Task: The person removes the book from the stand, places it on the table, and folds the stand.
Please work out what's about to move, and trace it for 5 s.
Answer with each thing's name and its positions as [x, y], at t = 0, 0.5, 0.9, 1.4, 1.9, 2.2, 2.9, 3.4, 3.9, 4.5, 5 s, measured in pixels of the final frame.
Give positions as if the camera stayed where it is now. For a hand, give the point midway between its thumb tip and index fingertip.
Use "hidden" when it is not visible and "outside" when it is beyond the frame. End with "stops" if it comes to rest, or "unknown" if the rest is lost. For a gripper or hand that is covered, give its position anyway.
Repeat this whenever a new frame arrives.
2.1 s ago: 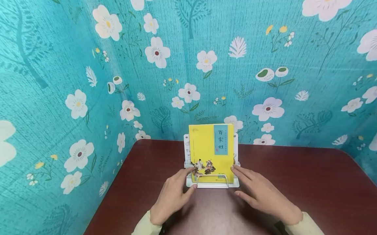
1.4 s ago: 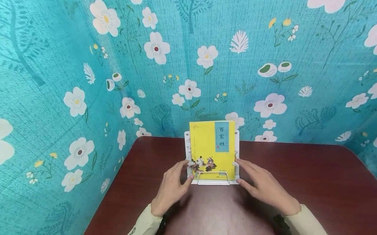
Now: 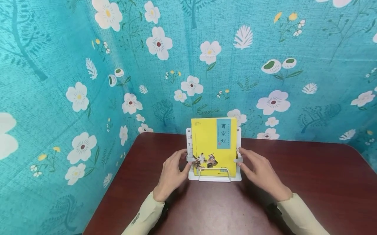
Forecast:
left hand: [192, 157] [193, 154] [193, 153] [195, 151] [195, 150] [197, 149] stops
right hand: [242, 157] [241, 154] [241, 153] [240, 149] [240, 148] stops

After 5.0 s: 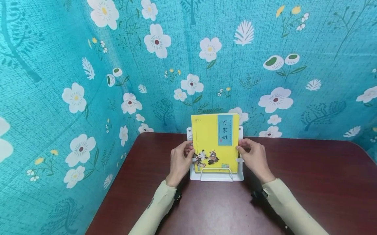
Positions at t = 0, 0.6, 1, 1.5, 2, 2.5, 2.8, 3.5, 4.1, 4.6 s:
yellow book: [215, 143] [215, 139] [215, 136] [214, 132] [213, 131] [214, 130] [214, 129] [216, 129] [217, 132] [220, 135]
left hand: [197, 146] [197, 143] [196, 139] [195, 137] [194, 136] [194, 135] [194, 134] [195, 135] [197, 137] [199, 140]
right hand: [241, 145] [242, 141] [241, 138] [240, 135] [240, 133] [241, 132] [241, 132] [243, 132] [246, 134] [248, 135]

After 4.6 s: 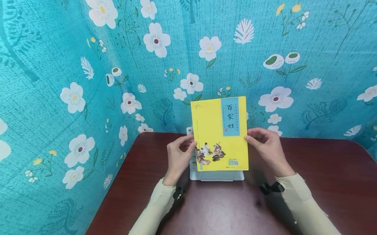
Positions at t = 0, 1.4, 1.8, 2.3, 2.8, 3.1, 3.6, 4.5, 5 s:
yellow book: [220, 134] [238, 146] [243, 149] [248, 153] [255, 157] [257, 158] [266, 160] [283, 167] [286, 170]
left hand: [199, 139] [215, 150] [220, 153] [225, 156] [230, 159] [233, 160] [242, 162] [256, 168] [258, 171]
right hand: [248, 135] [267, 144] [272, 146] [279, 152] [284, 156] [286, 157] [297, 160] [313, 167] [314, 169]

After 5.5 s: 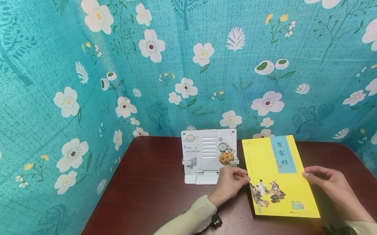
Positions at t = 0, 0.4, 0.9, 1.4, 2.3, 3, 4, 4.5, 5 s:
yellow book: [279, 176] [279, 178] [280, 181] [280, 184] stops
left hand: [253, 178] [253, 180] [253, 184] [255, 188] [257, 188] [257, 189] [255, 180] [250, 172] [244, 166]

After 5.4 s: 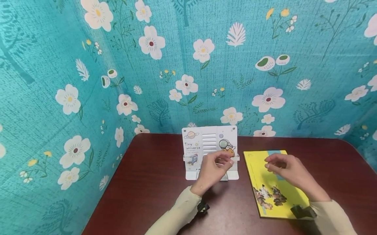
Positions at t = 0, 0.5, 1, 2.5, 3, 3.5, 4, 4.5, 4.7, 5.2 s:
left hand: [236, 159] [224, 156] [214, 153] [188, 144] [185, 145] [188, 148] stops
right hand: [268, 166] [263, 162] [257, 159] [246, 151] [244, 147] [242, 146] stops

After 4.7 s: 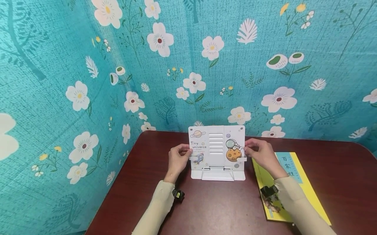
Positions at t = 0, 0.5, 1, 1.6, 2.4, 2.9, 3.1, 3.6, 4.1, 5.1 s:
white folding book stand: [217, 153] [217, 153] [217, 153] [217, 153] [217, 153] [217, 153] [217, 153] [222, 161] [223, 162] [227, 165]
left hand: [195, 149] [195, 149] [195, 150] [195, 155] [198, 161] [202, 165] [204, 167] [211, 170] [215, 174] [232, 180]
right hand: [248, 148] [248, 147] [248, 147] [248, 144] [246, 141] [245, 140] [244, 139] [241, 138] [239, 138] [231, 138]

